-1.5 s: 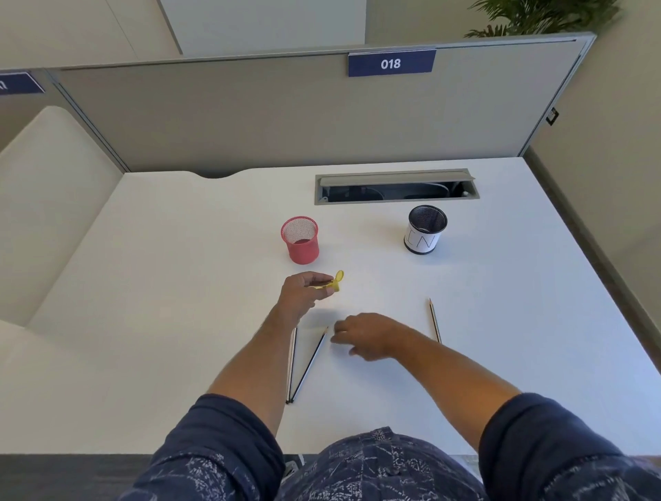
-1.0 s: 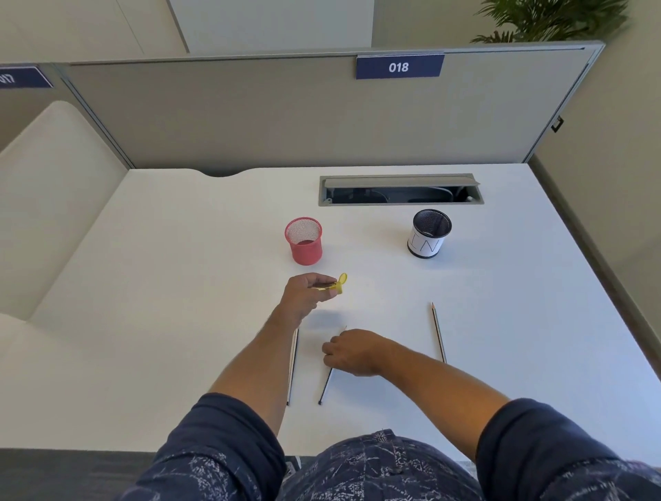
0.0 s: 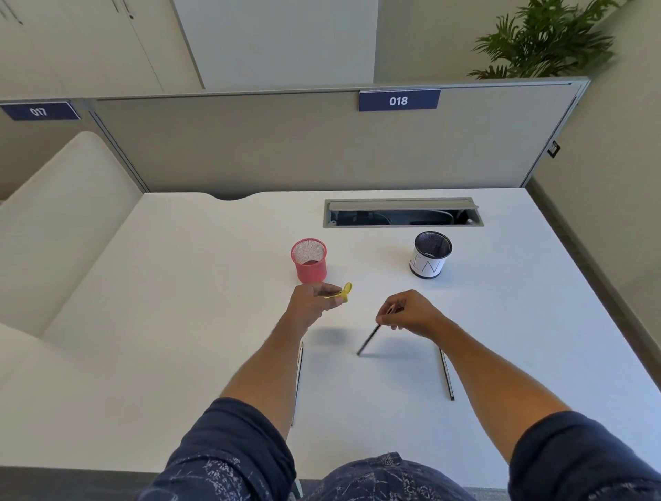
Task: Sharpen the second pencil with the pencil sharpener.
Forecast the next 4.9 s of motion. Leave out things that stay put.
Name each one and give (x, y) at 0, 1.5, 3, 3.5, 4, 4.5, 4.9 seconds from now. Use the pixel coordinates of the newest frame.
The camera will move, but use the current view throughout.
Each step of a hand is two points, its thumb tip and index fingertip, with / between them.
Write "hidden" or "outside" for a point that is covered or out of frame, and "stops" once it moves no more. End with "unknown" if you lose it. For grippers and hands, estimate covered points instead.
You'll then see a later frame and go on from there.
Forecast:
yellow pencil sharpener: (339, 295) (346, 294) (352, 307) (353, 312) (355, 318) (352, 311) (353, 317)
black and silver striped pencil: (378, 326) (391, 300) (394, 306) (391, 318) (392, 323) (393, 311) (395, 315)
left hand: (344, 300)/(340, 293) (348, 300)/(346, 294) (351, 314)/(351, 306) (352, 323)/(352, 309) (352, 316)/(352, 311) (348, 311)/(345, 314) (348, 318)/(343, 320)
right hand: (379, 324)/(383, 323) (372, 302)/(367, 293) (366, 305)/(371, 312) (364, 312)/(370, 327) (364, 319)/(367, 325) (371, 315)/(373, 315) (377, 320)/(376, 315)

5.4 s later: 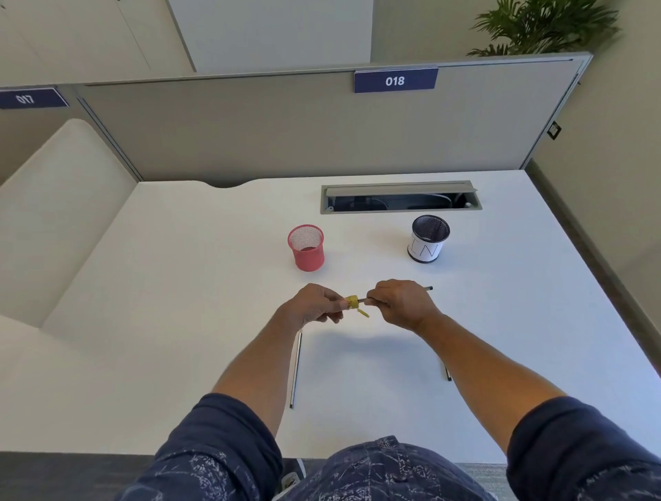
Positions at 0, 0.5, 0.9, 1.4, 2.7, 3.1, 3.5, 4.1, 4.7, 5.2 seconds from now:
black and silver striped pencil: (393, 294) (393, 314) (391, 304) (388, 291) (384, 299) (382, 297) (382, 297) (383, 309) (386, 296) (388, 308)
left hand: (348, 306)/(347, 311) (355, 320)/(354, 306) (347, 309)/(344, 310) (341, 293)/(345, 308) (341, 304)/(337, 306) (335, 294)/(337, 309) (340, 301)/(337, 313) (341, 316)/(338, 306) (342, 302)/(341, 312) (345, 314)/(347, 305)
right hand: (370, 300)/(373, 303) (369, 303)/(377, 320) (370, 308)/(367, 307) (370, 296)/(372, 295) (364, 301)/(365, 300) (367, 299)/(361, 296) (367, 298)/(370, 300) (365, 310)/(368, 312) (368, 298)/(371, 302) (368, 307)/(372, 316)

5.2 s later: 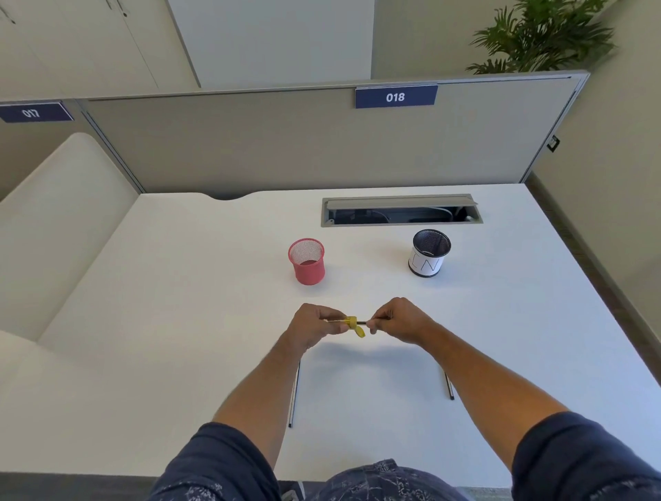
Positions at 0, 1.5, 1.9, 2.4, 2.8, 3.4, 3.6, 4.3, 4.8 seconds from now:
left hand: (345, 331)/(347, 322) (345, 323)/(343, 329) (346, 324)/(345, 326) (349, 335)/(350, 326) (347, 334)/(349, 323) (342, 320)/(343, 320) (346, 321)/(345, 325) (346, 339)/(346, 324) (340, 314)/(338, 329)
right hand: (369, 323)/(373, 333) (373, 324)/(375, 323) (374, 321)/(373, 324) (372, 328)/(377, 343) (370, 329)/(371, 342) (372, 316)/(374, 316) (375, 316)/(378, 320) (370, 333)/(372, 339) (371, 321)/(370, 315)

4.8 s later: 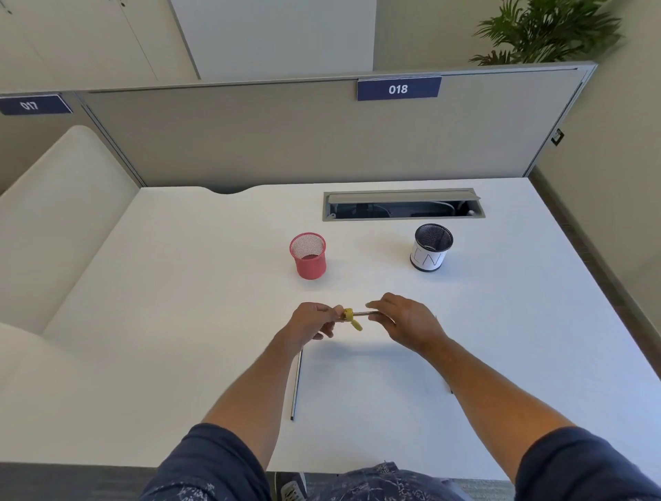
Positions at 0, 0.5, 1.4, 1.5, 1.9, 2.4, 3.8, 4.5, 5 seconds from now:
left hand: (342, 308)/(340, 323) (346, 314)/(344, 322) (345, 319)/(344, 319) (345, 315)/(343, 322) (343, 308)/(346, 325) (347, 319)/(350, 314) (353, 312)/(353, 313) (346, 326)/(347, 311) (349, 319)/(351, 314)
right hand: (373, 315)/(372, 309) (374, 313)/(379, 318) (374, 327)/(374, 324) (372, 321)/(373, 321) (373, 312)/(377, 311) (375, 312)/(376, 319) (377, 310)/(380, 315) (372, 326)/(375, 322) (376, 310)/(380, 314)

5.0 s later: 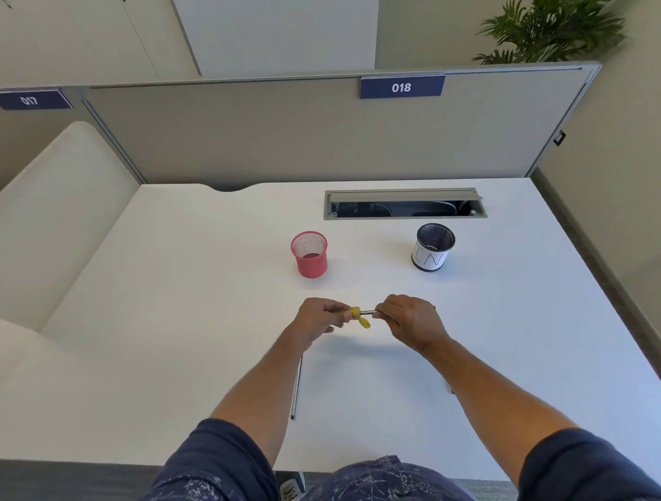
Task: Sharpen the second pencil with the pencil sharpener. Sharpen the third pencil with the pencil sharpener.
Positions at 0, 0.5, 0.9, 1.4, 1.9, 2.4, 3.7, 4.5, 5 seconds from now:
black and silver striped pencil: (395, 310) (392, 325) (390, 313) (396, 315) (391, 329) (390, 317) (400, 323) (425, 358) (425, 360)
left hand: (350, 318)/(352, 313) (348, 331)/(348, 314) (348, 316)/(348, 315) (351, 314)/(351, 319) (347, 335)/(348, 318) (346, 313)/(346, 322) (346, 321)/(345, 309) stops
right hand: (378, 310)/(382, 314) (373, 315)/(377, 333) (373, 316)/(373, 315) (376, 315)/(381, 319) (370, 320)/(374, 338) (375, 318)/(374, 314) (379, 313)/(384, 331) (418, 337)/(425, 343) (422, 343)/(428, 343)

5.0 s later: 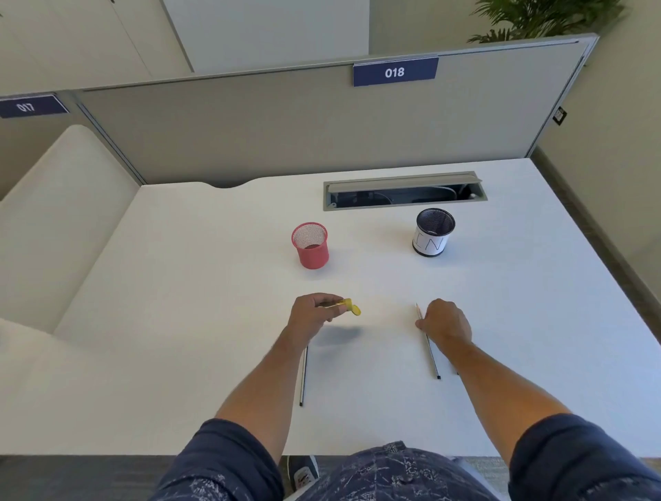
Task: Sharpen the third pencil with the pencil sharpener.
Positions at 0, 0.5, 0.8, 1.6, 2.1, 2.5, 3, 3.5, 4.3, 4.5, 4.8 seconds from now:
yellow pencil sharpener: (346, 305) (336, 293) (332, 289) (333, 294) (333, 295) (334, 294) (335, 292) (341, 300) (347, 304) stops
black and silver striped pencil: (305, 367) (305, 367) (305, 367) (351, 351) (382, 336) (387, 318) (382, 300) (383, 301) (390, 298) (391, 304) (391, 312)
left hand: (345, 309)/(343, 303) (336, 297)/(334, 292) (333, 293)/(330, 288) (333, 298)/(331, 293) (332, 299)/(331, 294) (333, 297)/(331, 293) (334, 294)/(333, 291) (340, 298)/(340, 297) (345, 293)/(345, 310) (347, 301)/(346, 310) (346, 314)/(349, 302)
right hand: (425, 327)/(431, 326) (362, 334)/(362, 332) (339, 365)/(304, 354) (356, 360)/(353, 352) (392, 337)/(376, 326) (386, 314)/(376, 302) (369, 301)/(363, 295) (366, 302)/(361, 298) (364, 304)/(371, 304) (366, 304)/(370, 307) (365, 304)/(369, 319)

